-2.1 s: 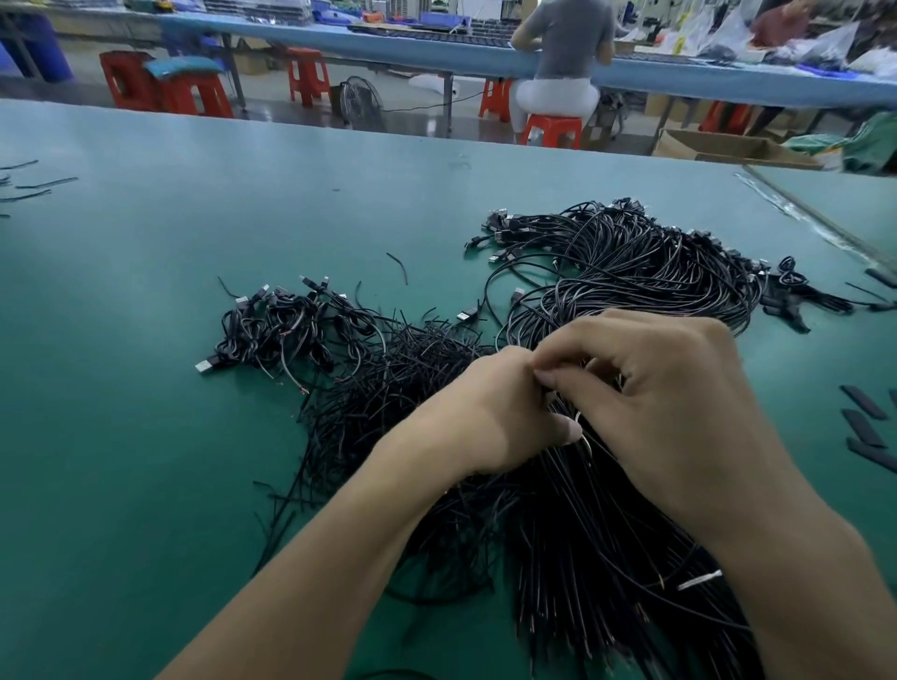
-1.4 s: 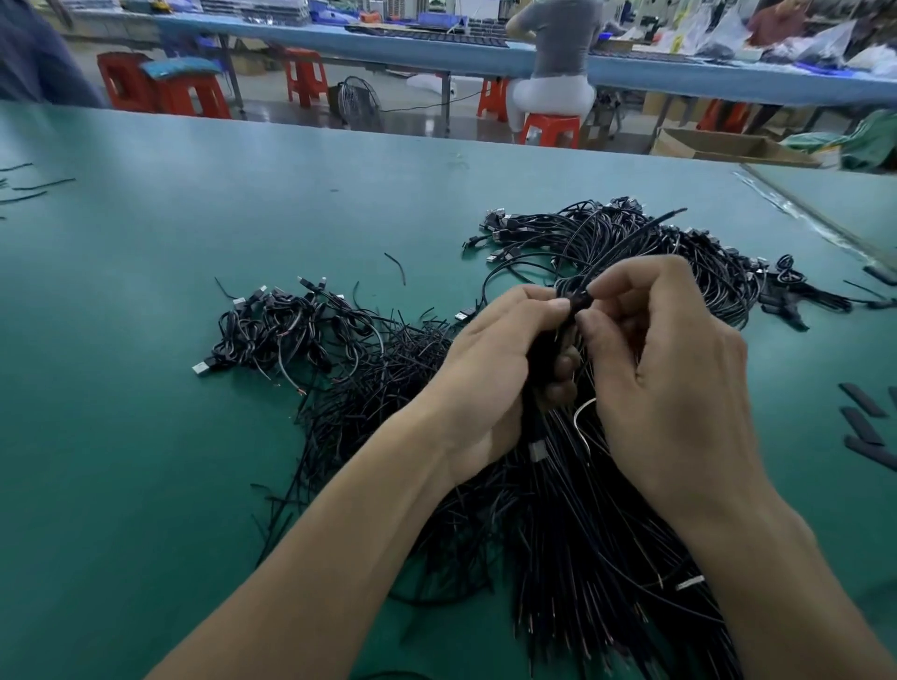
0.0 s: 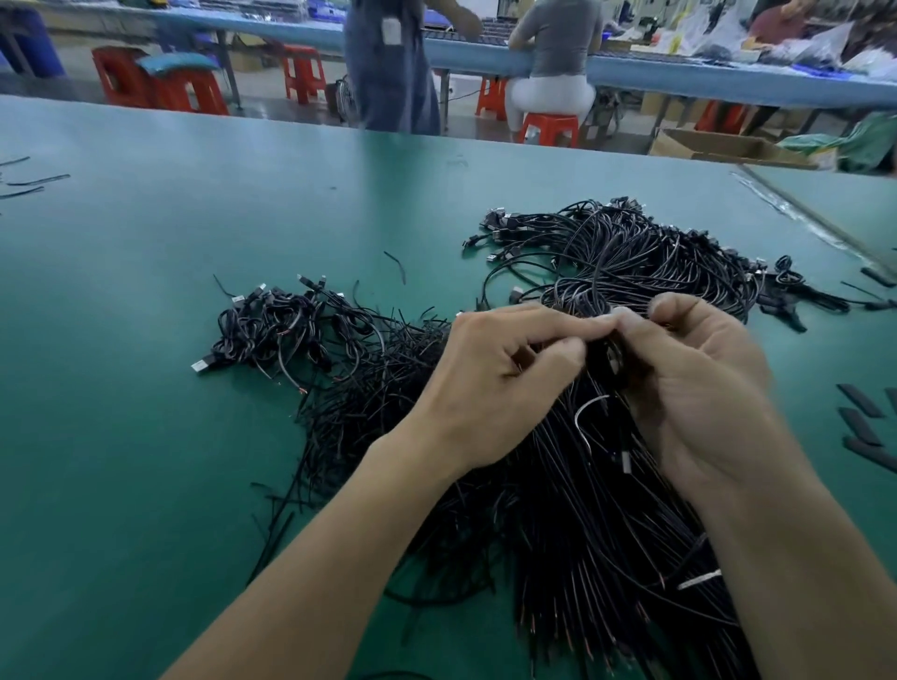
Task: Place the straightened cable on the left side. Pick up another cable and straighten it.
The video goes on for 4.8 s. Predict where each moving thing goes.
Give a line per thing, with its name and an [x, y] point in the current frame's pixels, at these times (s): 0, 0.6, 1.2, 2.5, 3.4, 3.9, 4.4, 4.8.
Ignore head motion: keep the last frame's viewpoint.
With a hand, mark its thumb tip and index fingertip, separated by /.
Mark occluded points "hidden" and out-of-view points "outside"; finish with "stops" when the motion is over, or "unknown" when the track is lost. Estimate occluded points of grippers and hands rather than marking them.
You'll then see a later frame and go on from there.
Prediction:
black USB cable: [605, 353] [570, 321] [567, 304] [511, 281] [331, 297] hidden hidden hidden
black USB cable: hidden hidden hidden hidden hidden [549, 331] [639, 332] [586, 309]
left hand: [575, 338]/[603, 320] [566, 338]/[544, 321] [581, 343]/[570, 269] [526, 313]/[526, 297] [351, 292]/[319, 257] [539, 336]/[554, 342] [648, 283]/[613, 332] [559, 319]/[556, 333]
right hand: [609, 308]/[648, 311] [574, 318]/[620, 314] [576, 323]/[629, 326] [566, 331]/[595, 329] [521, 422]/[540, 413] [549, 349]/[536, 353] [631, 352]/[619, 372] [614, 297]/[600, 359]

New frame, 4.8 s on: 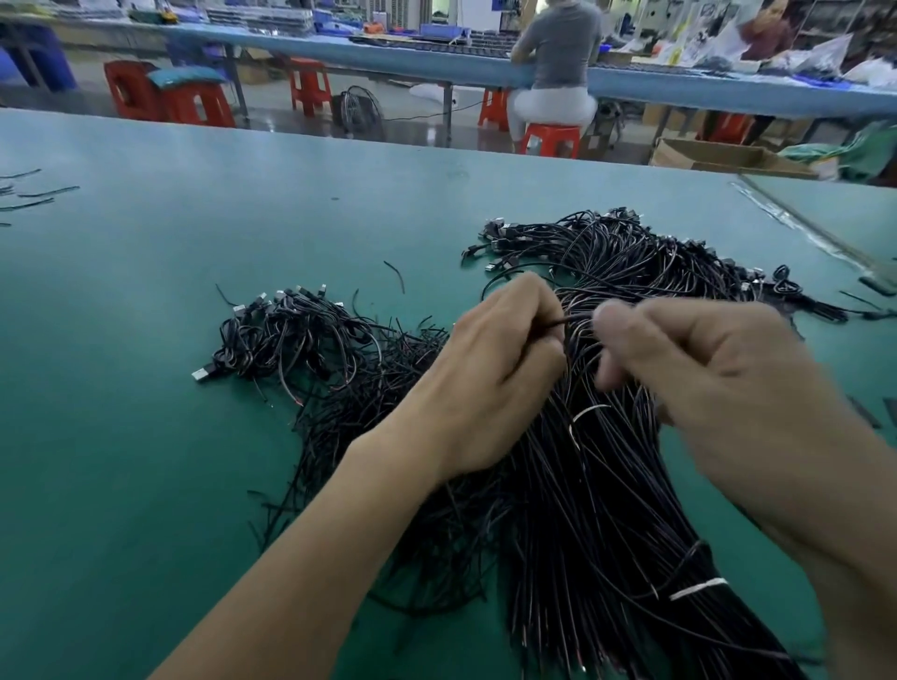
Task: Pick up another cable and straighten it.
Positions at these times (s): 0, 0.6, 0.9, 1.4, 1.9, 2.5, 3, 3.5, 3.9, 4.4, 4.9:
black USB cable: [575, 321] [610, 304] [575, 342] [594, 320] [576, 303] [639, 357] [486, 247] [555, 335] [503, 342] [570, 368] [483, 324]
left hand: [551, 330]/[547, 345] [580, 263]/[556, 318] [579, 337]/[544, 355] [553, 310]/[507, 361] [612, 296]/[580, 308] [662, 401]/[654, 483] [529, 248]/[546, 182] [581, 336]/[599, 387] [552, 232]/[624, 284] [580, 309]/[588, 402] [493, 223]/[564, 233]
right hand: [599, 311]/[588, 370] [594, 380]/[576, 389] [587, 299]/[548, 353] [666, 302]/[658, 347] [625, 281]/[587, 360] [656, 284]/[632, 327] [515, 389]/[516, 426] [585, 353]/[593, 369] [554, 325]/[559, 387] [583, 328]/[594, 356] [525, 357]/[514, 385]

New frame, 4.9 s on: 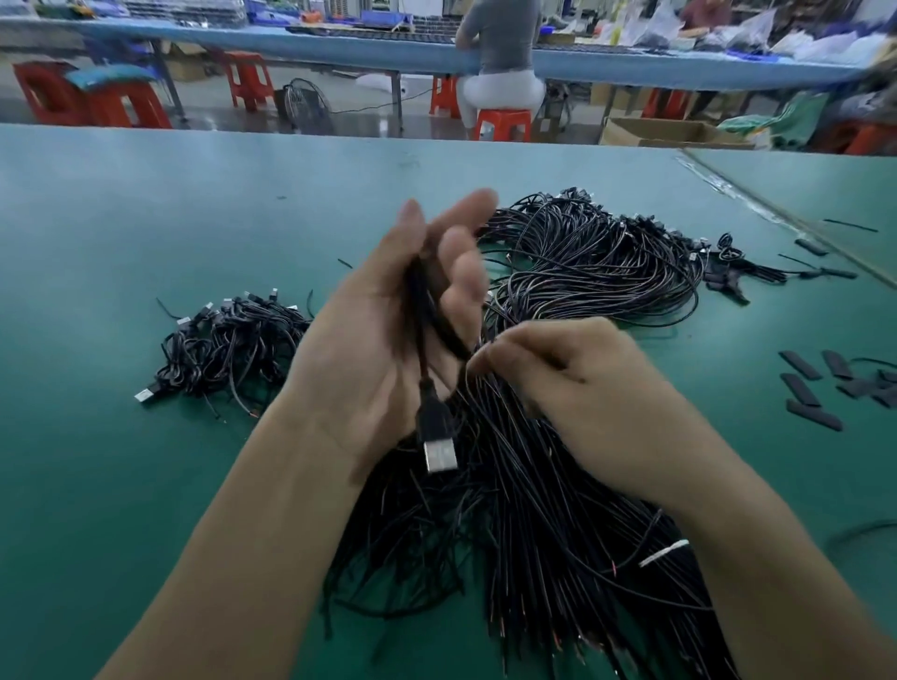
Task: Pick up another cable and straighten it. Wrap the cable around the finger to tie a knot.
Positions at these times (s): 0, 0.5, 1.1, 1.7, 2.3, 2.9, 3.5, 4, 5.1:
black USB cable: [432, 315] [496, 367] [520, 411] [444, 290] [404, 299] [430, 285] [422, 275] [524, 329] [506, 390]
black twist tie: hidden hidden hidden hidden hidden hidden [510, 385] [463, 285] hidden
left hand: [432, 210]/[502, 215] [518, 303]/[516, 405] [518, 308]/[510, 396] [449, 237]/[450, 333] [406, 225]/[399, 314] [421, 221]/[415, 318] [384, 212]/[426, 316] [517, 284]/[512, 339] [552, 455]/[526, 415]
right hand: [479, 344]/[470, 375] [496, 354]/[527, 355] [503, 335]/[532, 333] [545, 281]/[534, 327] [466, 425]/[479, 439] [473, 408]/[486, 433] [503, 383]/[511, 395] [537, 274]/[539, 264] [491, 366]/[486, 332]

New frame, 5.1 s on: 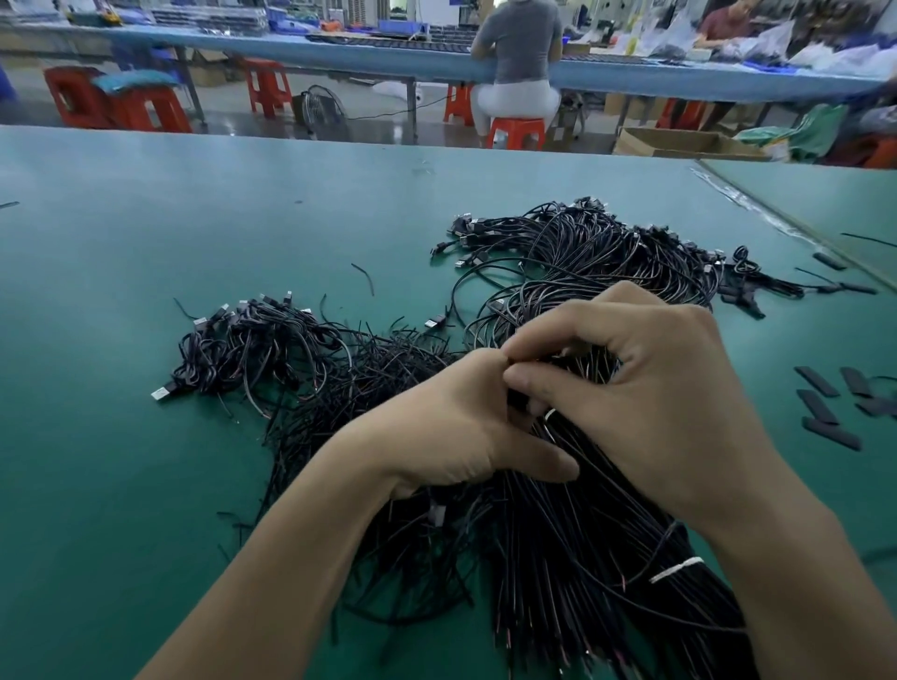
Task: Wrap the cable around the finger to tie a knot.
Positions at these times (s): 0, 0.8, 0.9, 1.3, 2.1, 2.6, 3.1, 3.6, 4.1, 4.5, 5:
black USB cable: [519, 400] [497, 374] [504, 347] [560, 278] [552, 298] [560, 330] [513, 324] [540, 363] [540, 312] [552, 326] [544, 322]
black twist tie: hidden hidden hidden [553, 295] [544, 319] [566, 328] [517, 328] hidden hidden hidden hidden
left hand: [564, 466]/[538, 425] [526, 421]/[517, 411] [535, 401]/[524, 380] [547, 297]/[572, 289] [552, 322]/[519, 235] [541, 366]/[574, 342] [486, 268]/[554, 293] [525, 369]/[585, 339] [529, 378]/[542, 379] [548, 260]/[534, 354] [546, 349]/[573, 342]
right hand: [505, 375]/[501, 341] [500, 370]/[502, 356] [519, 346]/[521, 336] [555, 296]/[583, 286] [536, 326]/[573, 318] [573, 315]/[597, 307] [524, 344]/[545, 319] [557, 328]/[596, 315] [546, 323]/[583, 310] [531, 358]/[550, 310] [545, 359]/[557, 333]

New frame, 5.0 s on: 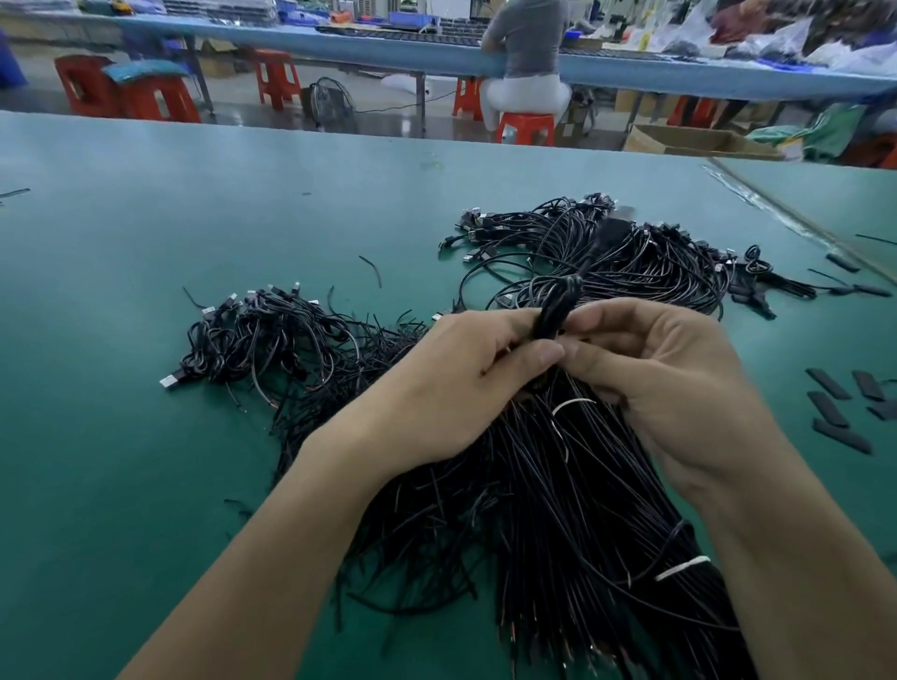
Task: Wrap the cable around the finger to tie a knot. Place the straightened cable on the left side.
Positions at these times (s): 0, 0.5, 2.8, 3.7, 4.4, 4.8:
black USB cable: [555, 315] [423, 264] hidden hidden hidden hidden
black USB cable: hidden hidden [574, 418] [552, 346] [549, 388] [444, 369]
left hand: [556, 343]/[583, 337] [429, 279]/[430, 265] [576, 431]/[607, 367] [503, 281]/[491, 313] [601, 312]/[617, 425] [441, 247]/[495, 256]
right hand: [555, 353]/[568, 327] [555, 345]/[550, 328] [558, 351]/[544, 354] [552, 287]/[485, 362] [554, 313]/[545, 372] [481, 390]/[498, 437]

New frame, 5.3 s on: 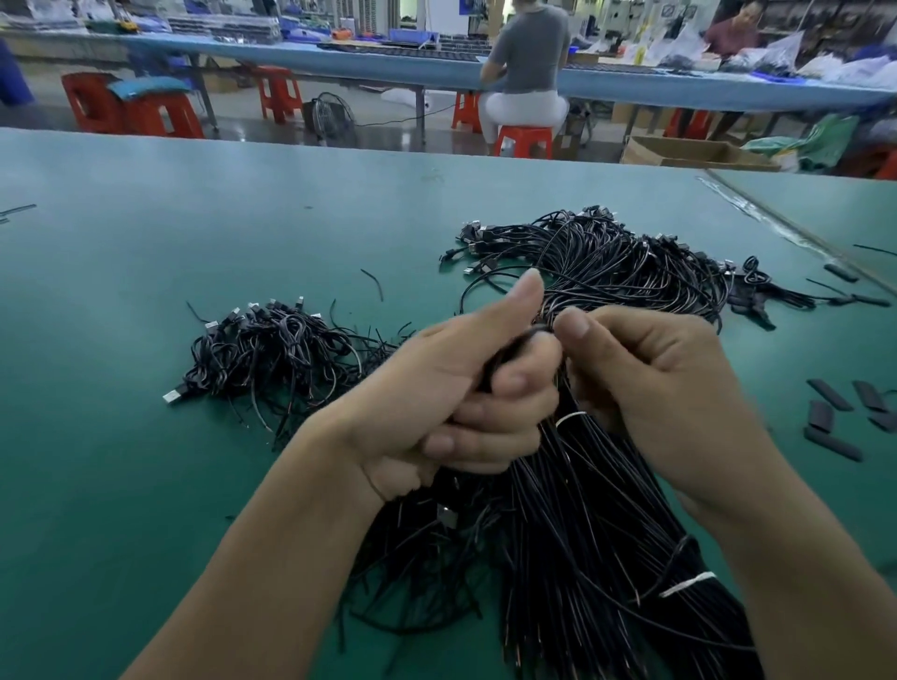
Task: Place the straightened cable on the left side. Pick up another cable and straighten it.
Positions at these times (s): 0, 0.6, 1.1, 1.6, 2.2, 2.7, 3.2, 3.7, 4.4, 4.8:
black USB cable: [505, 353] [532, 381] [448, 339] [522, 394] [544, 419] [504, 342] [432, 338] [436, 338] [542, 372] [497, 353]
black twist tie: hidden hidden hidden hidden hidden hidden hidden [507, 400] [496, 333] [461, 307]
left hand: [539, 275]/[511, 387] [550, 317]/[571, 435] [417, 234]/[495, 250] [569, 321]/[513, 422] [552, 298]/[602, 382] [548, 336]/[528, 380] [446, 272]/[456, 359] [459, 253]/[438, 346] [550, 318]/[549, 341] [490, 279]/[485, 369]
right hand: [557, 323]/[553, 370] [552, 326]/[556, 364] [487, 399]/[504, 447] [555, 382]/[558, 381] [540, 333]/[556, 350] [585, 295]/[559, 332] [490, 433]/[464, 414] [506, 394]/[507, 396] [550, 346]/[542, 345] [507, 375]/[486, 377]

